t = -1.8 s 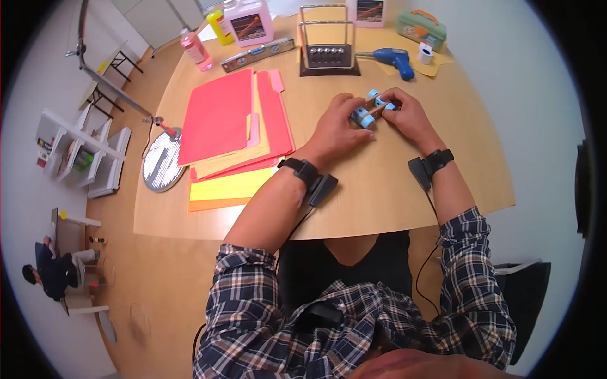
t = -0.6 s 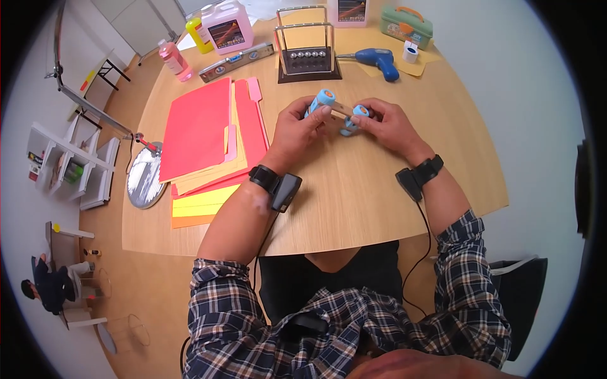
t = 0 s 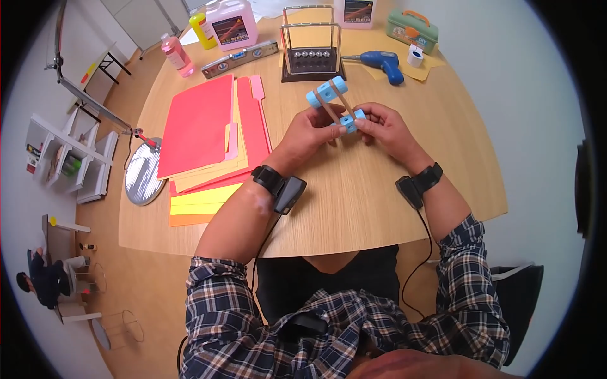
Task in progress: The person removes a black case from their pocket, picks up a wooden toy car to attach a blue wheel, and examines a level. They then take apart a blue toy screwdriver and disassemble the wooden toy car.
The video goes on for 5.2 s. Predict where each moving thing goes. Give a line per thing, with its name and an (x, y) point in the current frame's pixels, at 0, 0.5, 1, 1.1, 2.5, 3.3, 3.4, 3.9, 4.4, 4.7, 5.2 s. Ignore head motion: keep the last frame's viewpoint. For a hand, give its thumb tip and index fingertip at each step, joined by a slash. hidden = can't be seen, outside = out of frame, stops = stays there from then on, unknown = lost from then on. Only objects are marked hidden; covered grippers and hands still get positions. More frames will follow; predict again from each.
blue toy wheel with orange screw: hidden hidden hidden hidden (340, 132) (336, 130) (334, 129) (323, 124) (322, 123) (323, 126) hidden
blue toy wheel with orange screw: (314, 99) (310, 94) (308, 91) (308, 91) (312, 96) (306, 95) stops
blue cube block with holes: (348, 123) (345, 121) (343, 118) (342, 118) (350, 121) (345, 119) (345, 121) (336, 119) stops
left hand: (343, 127)/(342, 110) (340, 121)/(341, 107) (336, 117)/(336, 105) (336, 116)/(336, 105) (343, 120)/(344, 108) (339, 116)/(339, 108) (342, 119)/(340, 109) (344, 123)/(338, 107) stops
right hand: (356, 123)/(351, 116) (357, 119)/(351, 112) (359, 116)/(358, 107) (359, 116)/(358, 109) (364, 112)/(359, 106) (363, 115)/(360, 110) (361, 116)/(359, 113) (359, 118)/(357, 111) (356, 123)/(353, 110) (354, 124)/(351, 112) (362, 127)/(358, 112)

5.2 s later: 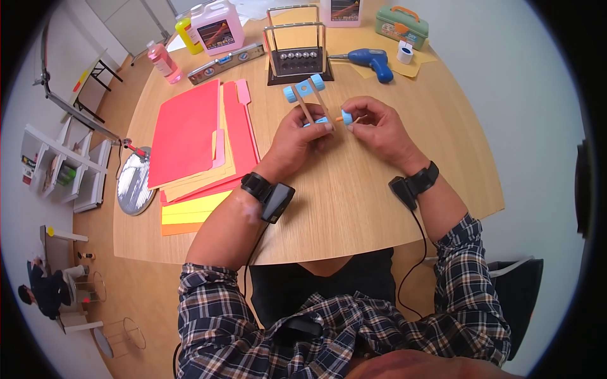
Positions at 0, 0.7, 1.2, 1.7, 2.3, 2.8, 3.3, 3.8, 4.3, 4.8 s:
blue toy wheel with orange screw: (346, 117) (366, 107) (366, 106) (368, 109) (368, 105) (370, 105) stops
blue toy wheel with orange screw: (317, 82) (326, 87) (327, 87) (332, 90) (332, 90) (350, 104) (351, 104) (342, 110) (340, 109) (337, 113)
blue toy wheel with orange screw: (290, 94) (297, 95) (297, 94) (301, 94) (301, 94) (318, 110) (320, 109) (313, 122) (312, 120) (308, 121)
blue cube block with holes: (322, 121) (327, 128) (327, 137) (326, 140) (326, 141) (333, 147) (341, 153) (345, 157) (341, 159) (339, 162)
blue cube block with holes: (303, 88) (312, 92) (312, 90) (317, 92) (317, 93) (335, 106) (336, 108) (328, 116) (325, 114) (322, 117)
wooden strip with three holes: (322, 102) (328, 109) (328, 109) (330, 111) (331, 111) (346, 122) (346, 126) (347, 137) (346, 139) (342, 142)
wooden strip with three holes: (305, 109) (311, 113) (311, 112) (312, 114) (312, 113) (328, 127) (329, 128) (331, 145) (329, 148) (326, 148)
left hand: (328, 125)/(325, 114) (332, 133)/(332, 119) (330, 123)/(332, 113) (334, 124)/(333, 117) (334, 124)/(333, 119) (350, 140)/(342, 125) (348, 134)/(342, 117) (339, 121)/(333, 109) (333, 112)/(342, 115) (332, 118)/(339, 115)
right hand: (350, 127)/(345, 112) (368, 114)/(370, 99) (368, 117)/(370, 94) (365, 119)/(363, 99) (369, 113)/(373, 108) (359, 105)/(356, 101) (353, 110)/(352, 102) (346, 117)/(342, 112) (348, 120)/(343, 109) (350, 118)/(349, 105)

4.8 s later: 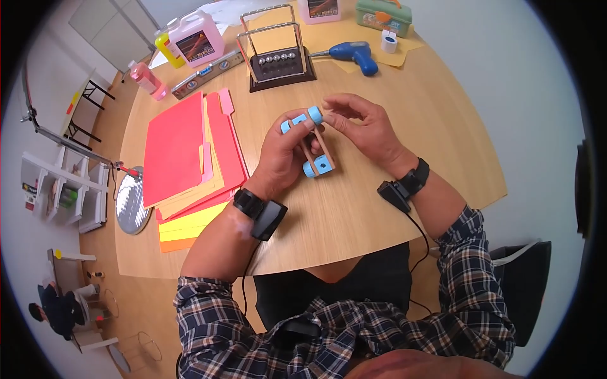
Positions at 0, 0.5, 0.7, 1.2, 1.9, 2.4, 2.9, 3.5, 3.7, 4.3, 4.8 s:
blue toy wheel with orange screw: (315, 115) (318, 117) (317, 117) (317, 117) (319, 119) (322, 121) (322, 121) (319, 122) (320, 122) (322, 123) (365, 87)
right hand: (329, 118)/(326, 105) (326, 124)/(321, 115) (327, 121)/(325, 115) (330, 120)/(326, 111) (328, 120)/(324, 108) (328, 129)/(325, 112) (326, 123)/(326, 112) (326, 123)/(328, 117) (324, 126)/(326, 120) (328, 132)/(325, 114) (364, 94)/(361, 80)

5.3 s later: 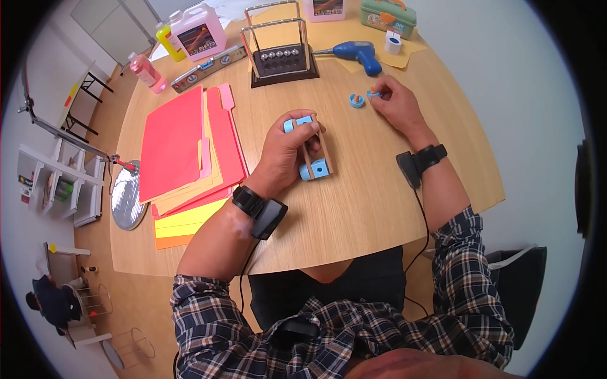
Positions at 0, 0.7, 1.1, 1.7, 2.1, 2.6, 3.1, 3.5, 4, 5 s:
blue toy wheel with orange screw: (304, 172) (302, 165) (305, 165) (306, 161) (304, 150) (282, 137) (300, 124) (315, 122) (296, 111) (294, 109)
blue toy wheel with orange screw: (288, 126) (280, 121) (284, 121) hidden hidden hidden (269, 96) hidden hidden hidden
blue cube block with holes: (320, 169) (316, 160) (320, 161) (320, 157) (316, 141) (291, 126) (311, 113) (325, 114) (313, 114) (308, 112)
blue cube block with holes: (303, 120) (294, 113) (299, 114) (306, 117) (294, 107) (263, 101) (279, 86) (286, 98) (307, 161) (301, 159)
wooden strip with three holes: (323, 146) (318, 138) (327, 133) (343, 125) (340, 135) stops
wooden strip with three holes: (305, 152) (300, 144) (303, 145) (304, 140) (299, 130) (277, 121) (290, 105) (304, 109) (302, 132) (298, 132)
left hand: (314, 124)/(314, 115) (306, 113)/(308, 114) (307, 115)/(308, 110) (300, 107)/(307, 104) (282, 101)/(295, 98) (248, 100)/(263, 94) (261, 98)/(269, 87) (304, 135)/(312, 102) (307, 125)/(299, 104) (297, 118)/(301, 113)
right hand: (372, 97)/(377, 92) (351, 108)/(356, 106) (322, 142)/(323, 148) (341, 129)/(364, 134) (342, 111)/(360, 126) (295, 125)/(300, 124) (312, 111)/(313, 117) (328, 102)/(329, 118) (325, 99)/(323, 119) (313, 118)/(314, 117)

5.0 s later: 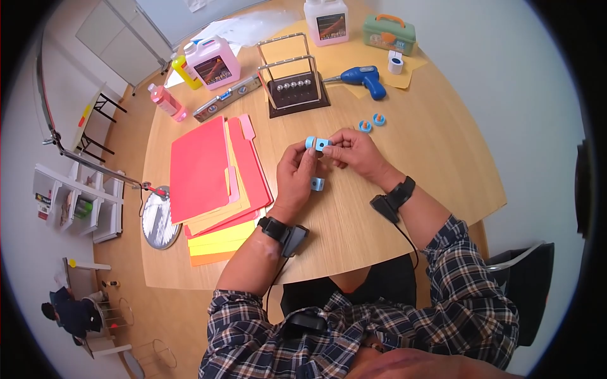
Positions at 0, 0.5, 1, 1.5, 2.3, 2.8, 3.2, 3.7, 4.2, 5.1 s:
blue toy wheel with orange screw: (310, 143) (310, 143) (308, 142) (307, 142) (307, 142) (301, 141) stops
blue toy wheel with orange screw: hidden hidden hidden hidden hidden hidden hidden (302, 166) (311, 154) hidden
blue cube block with holes: (318, 184) (318, 183) (316, 181) (315, 182) (310, 181) (304, 178) (299, 167) (315, 161) (324, 152) (320, 153)
wooden strip with three holes: (314, 161) (315, 162) (313, 162) (313, 160) (311, 159) (306, 155) (289, 150) (305, 152) (318, 159) (312, 167)
left hand: (313, 150)/(315, 144) (314, 150)/(316, 144) (311, 149)/(313, 142) (310, 148)/(312, 143) (306, 147)/(314, 143) (297, 143)/(307, 137) (279, 139)/(295, 135) (285, 141)/(295, 133) (317, 160)/(309, 133) (306, 146)/(321, 148)
right hand: (325, 150)/(327, 147) (325, 155)/(325, 142) (330, 155)/(324, 143) (330, 146)/(329, 141) (333, 152)/(329, 137) (334, 145)/(334, 131) (335, 143)/(335, 133) (316, 170)/(314, 162) (328, 143)/(321, 163) (322, 165)/(326, 152)

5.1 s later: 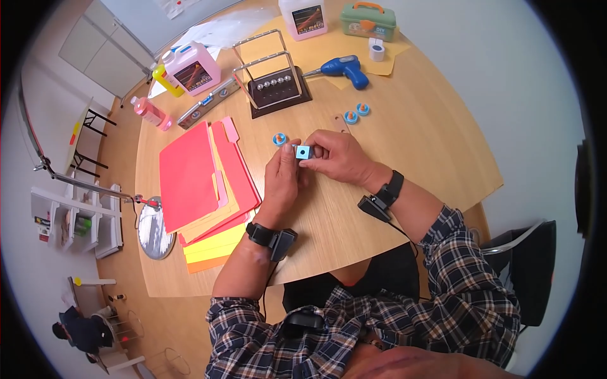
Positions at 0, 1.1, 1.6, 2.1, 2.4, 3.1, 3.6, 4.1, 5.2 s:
blue toy wheel with orange screw: hidden hidden hidden hidden hidden hidden (299, 158) (297, 153) (302, 137)
blue cube block with holes: (303, 152) (299, 154) (302, 155) (303, 152) (304, 155) (317, 152) (324, 145) (344, 120) (333, 136)
wooden strip with three holes: (296, 167) (292, 173) (294, 171) (295, 170) (294, 173) (292, 171) (290, 171) (281, 167) (288, 162)
left hand: (288, 145)/(304, 146) (283, 146)/(303, 152) (285, 145)/(304, 149) (286, 145)/(302, 147) (286, 145)/(301, 154) (281, 143)/(295, 149) (283, 139)/(297, 149) (288, 150)/(290, 149) (292, 147)/(299, 147)
right hand: (305, 163)/(309, 150) (309, 161)/(297, 150) (310, 162)/(295, 147) (307, 164)/(303, 151) (315, 156)/(299, 148) (313, 160)/(307, 145) (320, 152)/(313, 136) (340, 126)/(335, 111) (348, 113)/(347, 103)

